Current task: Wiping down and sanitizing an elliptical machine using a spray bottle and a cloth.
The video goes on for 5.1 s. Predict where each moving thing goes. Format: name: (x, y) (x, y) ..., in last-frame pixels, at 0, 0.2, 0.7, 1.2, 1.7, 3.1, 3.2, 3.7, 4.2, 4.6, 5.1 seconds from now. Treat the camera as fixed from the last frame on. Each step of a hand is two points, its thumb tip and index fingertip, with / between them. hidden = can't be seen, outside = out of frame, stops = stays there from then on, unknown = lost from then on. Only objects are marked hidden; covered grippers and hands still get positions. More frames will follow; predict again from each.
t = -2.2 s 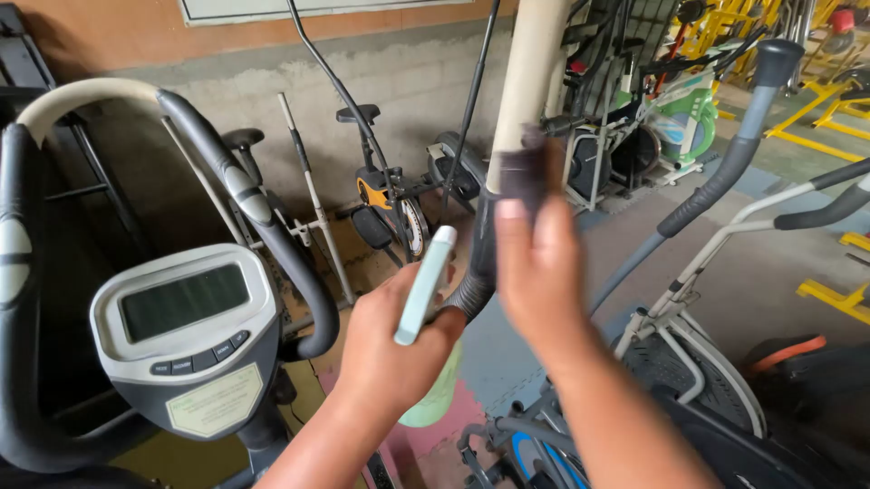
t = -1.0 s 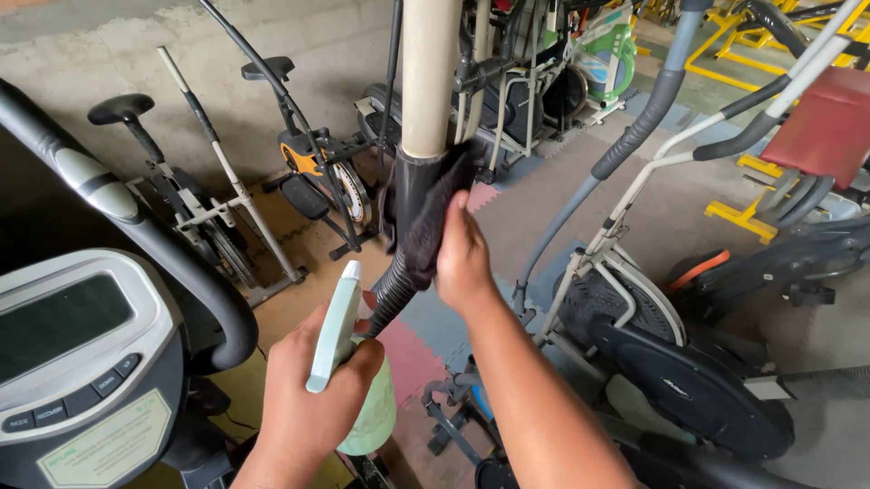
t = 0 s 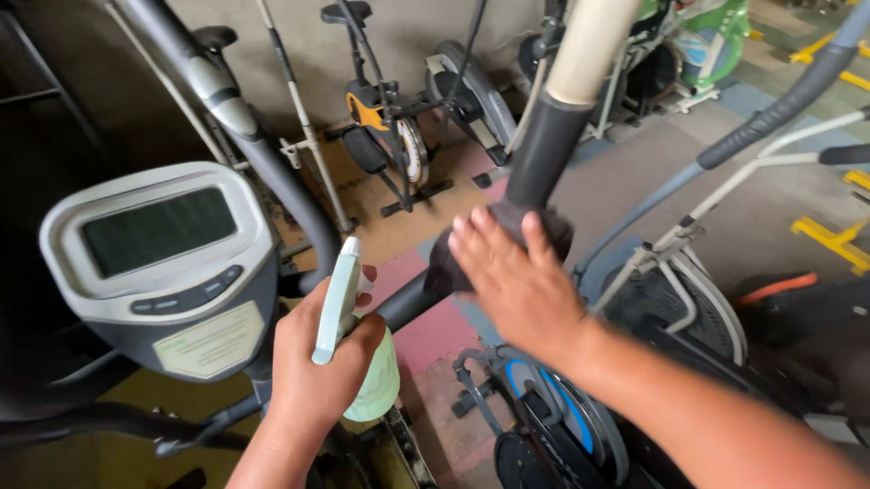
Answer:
pale green spray bottle: (356, 342) (338, 361) (321, 371) (366, 348) (366, 339) (395, 367) (397, 365) (427, 330) (432, 251) (460, 192) (509, 107)
dark cleaning cloth: (492, 247) (442, 293) (396, 295) (470, 240) (425, 277) (473, 259) (517, 223) (565, 10) outside outside outside
left hand: (370, 323)/(365, 277) (353, 337)/(345, 291) (335, 349)/(332, 302) (380, 336)/(376, 282) (375, 324)/(371, 275) (404, 353)/(390, 302) (408, 353)/(398, 303) (441, 320)/(438, 259) (461, 237)/(451, 159) (494, 132)/(492, 71) (569, 20)/outside
right hand: (479, 281)/(458, 234) (413, 330)/(391, 292) (364, 339)/(350, 314) (458, 266)/(447, 231) (398, 319)/(381, 293) (491, 263)/(488, 241) (523, 224)/(516, 201) outside outside outside outside

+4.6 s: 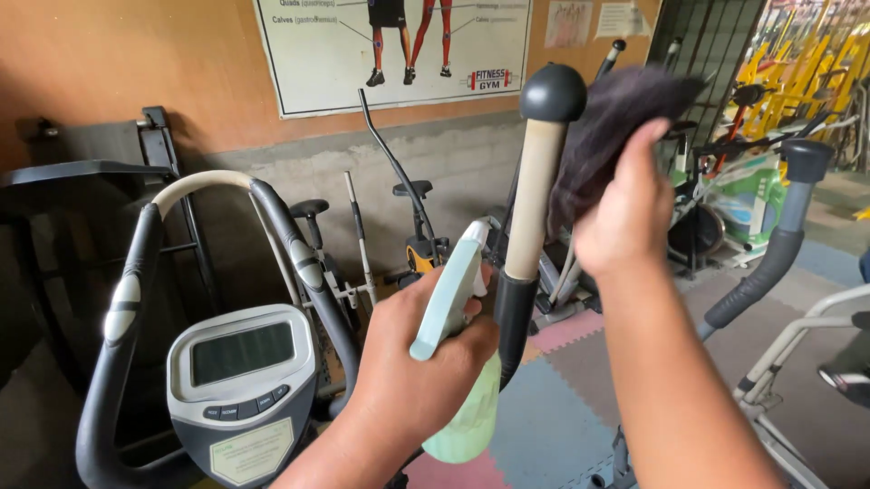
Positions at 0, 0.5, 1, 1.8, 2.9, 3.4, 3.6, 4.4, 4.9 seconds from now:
pale green spray bottle: (462, 360) (491, 311) (461, 357) outside outside outside outside outside outside
dark cleaning cloth: (612, 136) (550, 84) (535, 218) (439, 437) (488, 388) outside outside outside (394, 488)
left hand: (484, 323)/(486, 282) (522, 269)/(520, 237) (482, 323)/(482, 282) outside/(341, 462) outside outside outside outside outside
right hand: (669, 124)/(611, 93) (545, 50)/(525, 82) (508, 227)/(531, 200) (415, 474)/(394, 431) (512, 374)/(480, 367) (420, 475)/outside outside outside/(410, 449) outside/(398, 466)

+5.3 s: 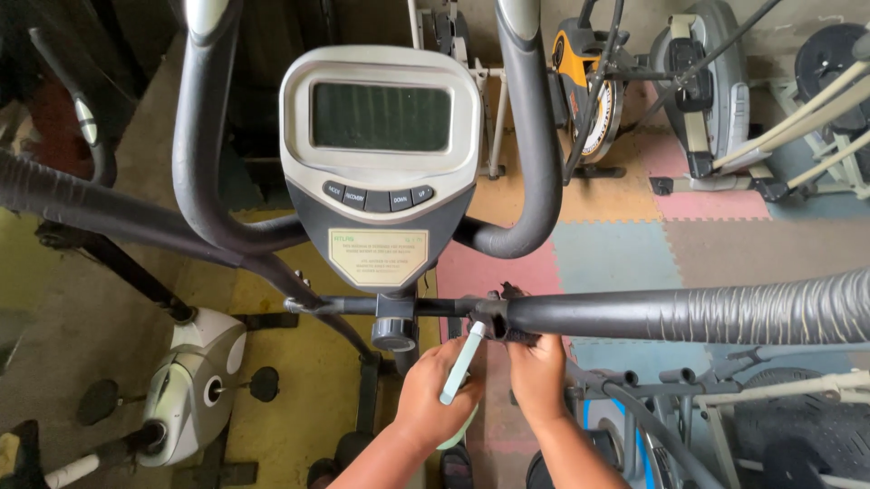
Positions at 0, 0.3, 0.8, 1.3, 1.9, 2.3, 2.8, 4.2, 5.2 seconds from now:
pale green spray bottle: (455, 394) (462, 396) (445, 394) (444, 397) (450, 394) (445, 391) (457, 402) (441, 412) (408, 408)
dark cleaning cloth: (500, 314) (494, 308) (487, 306) (557, 346) (494, 308) (525, 321) (497, 325) (491, 394) (429, 315)
left hand: (473, 381)/(474, 345) (478, 386)/(483, 357) (464, 381)/(465, 344) (462, 387)/(462, 346) (465, 380)/(466, 344) (462, 378)/(460, 339) (473, 388)/(472, 352) (456, 400)/(456, 362) (421, 394)/(417, 359)
right hand: (498, 326)/(509, 306) (481, 312)/(503, 281) (480, 325)/(480, 311) (572, 328)/(565, 309) (484, 316)/(491, 287) (500, 327)/(510, 298) (499, 330)/(500, 304) (489, 404)/(492, 381) (430, 326)/(426, 294)

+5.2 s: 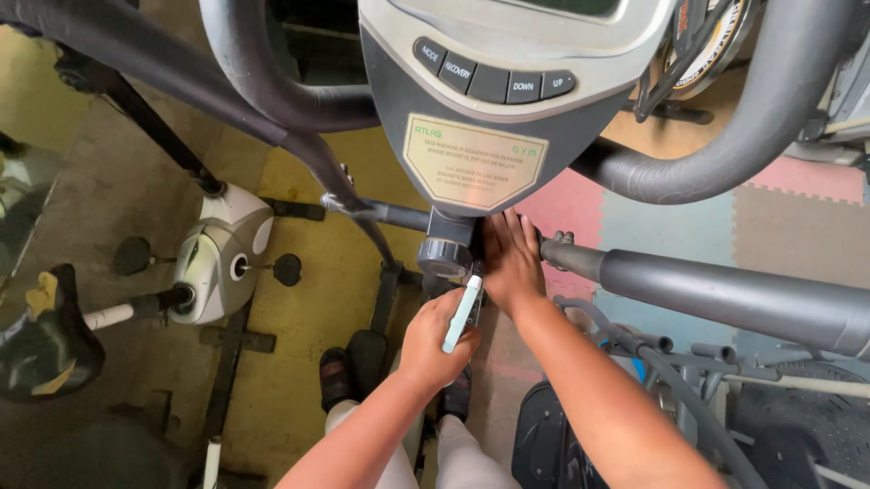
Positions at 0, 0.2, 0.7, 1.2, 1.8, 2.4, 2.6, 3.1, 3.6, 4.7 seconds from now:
pale green spray bottle: (451, 344) (462, 346) (484, 346) (457, 346) (456, 350) (461, 354) (476, 352) (468, 348) (435, 356) (362, 324)
dark cleaning cloth: (484, 244) (492, 279) (510, 360) (505, 244) (482, 241) (519, 332) (541, 303) (537, 308) (485, 247) (444, 247)
left hand: (467, 331)/(469, 293) (484, 337)/(488, 299) (513, 323)/(506, 308) (472, 332)/(470, 310) (472, 337)/(470, 307) (476, 343)/(477, 317) (490, 338)/(492, 306) (485, 338)/(482, 310) (451, 344)/(449, 313) (374, 313)/(371, 271)
right hand: (483, 257)/(485, 221) (490, 321)/(487, 285) (511, 343)/(506, 332) (507, 268)/(515, 235) (470, 250)/(477, 234) (525, 319)/(532, 289) (562, 288)/(546, 277) (555, 313)/(550, 295) (499, 258)/(496, 224) (419, 265)/(406, 238)

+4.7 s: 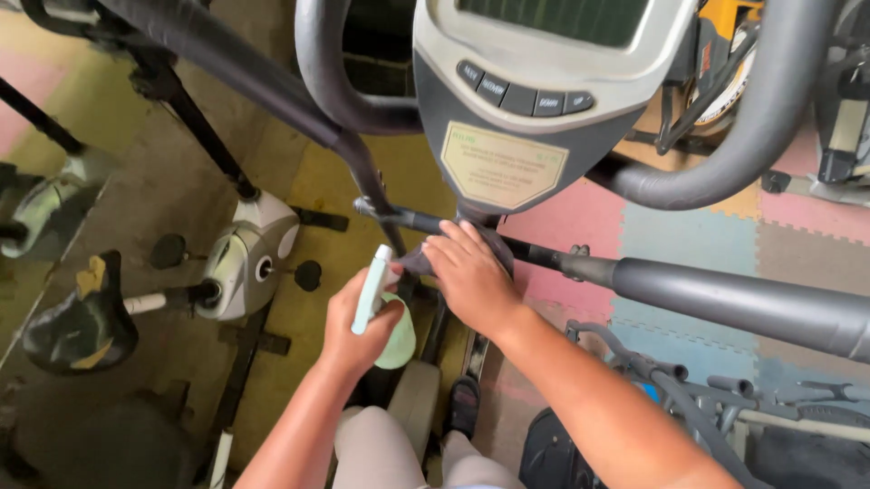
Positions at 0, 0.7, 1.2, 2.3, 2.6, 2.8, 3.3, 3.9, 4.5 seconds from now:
pale green spray bottle: (385, 318) (401, 306) (397, 296) (349, 267) (335, 268) (346, 278) (314, 253) (301, 257) (281, 255)
dark cleaning cloth: (462, 253) (448, 259) (456, 272) (427, 257) (453, 257) (455, 280) (535, 271) (560, 237) (488, 165)
left hand: (396, 309)/(395, 270) (419, 300)/(422, 251) (434, 288)/(443, 258) (374, 262)/(385, 235) (359, 268)/(380, 233) (373, 277)/(377, 250) (350, 256)/(364, 218) (334, 255)/(344, 223) (311, 253)/(341, 206)
right hand: (438, 268)/(429, 243) (457, 277)/(442, 255) (449, 282)/(442, 262) (459, 213)/(491, 193) (462, 276)/(472, 230) (477, 300)/(470, 256) (605, 282)/(584, 210) (538, 213)/(686, 204) (478, 232)/(469, 162)

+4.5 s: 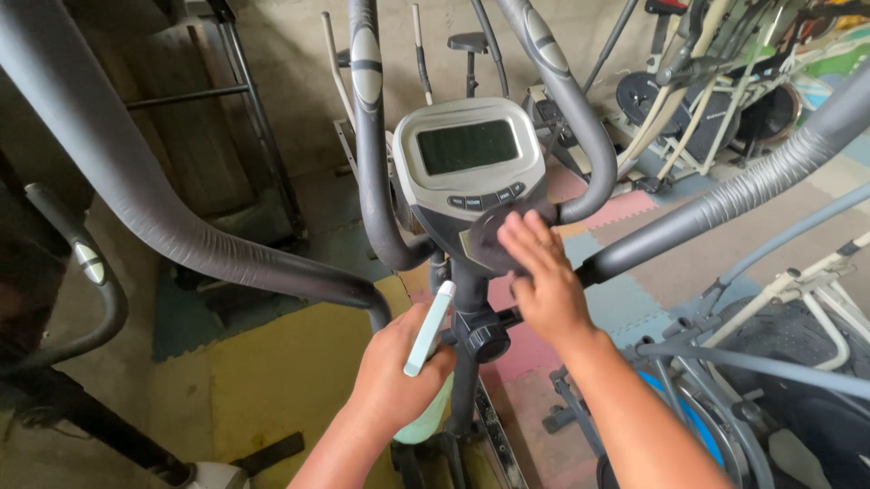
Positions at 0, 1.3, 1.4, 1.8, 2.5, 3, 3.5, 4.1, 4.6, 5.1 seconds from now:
pale green spray bottle: (423, 374) (420, 349) (428, 349) (440, 348) (444, 342) (427, 340) (445, 325) (439, 329) (444, 330) (445, 312)
dark cleaning cloth: (503, 238) (454, 217) (463, 227) (532, 202) (512, 165) (469, 192) (517, 186) (473, 167) (504, 153) (505, 166)
left hand: (447, 353)/(444, 310) (433, 323)/(430, 281) (445, 325)/(436, 277) (457, 326)/(453, 280) (467, 327)/(473, 286) (451, 325)/(458, 285) (467, 311)/(473, 267) (460, 316)/(463, 279) (462, 316)/(461, 280) (460, 298)/(460, 261)
right hand: (519, 282)/(494, 241) (427, 274)/(408, 222) (444, 279)/(426, 231) (508, 223)/(544, 190) (493, 184)/(518, 150) (438, 219)/(430, 190) (495, 214)/(498, 193) (439, 164)/(469, 114) (479, 172)/(492, 141) (480, 215)/(464, 178)

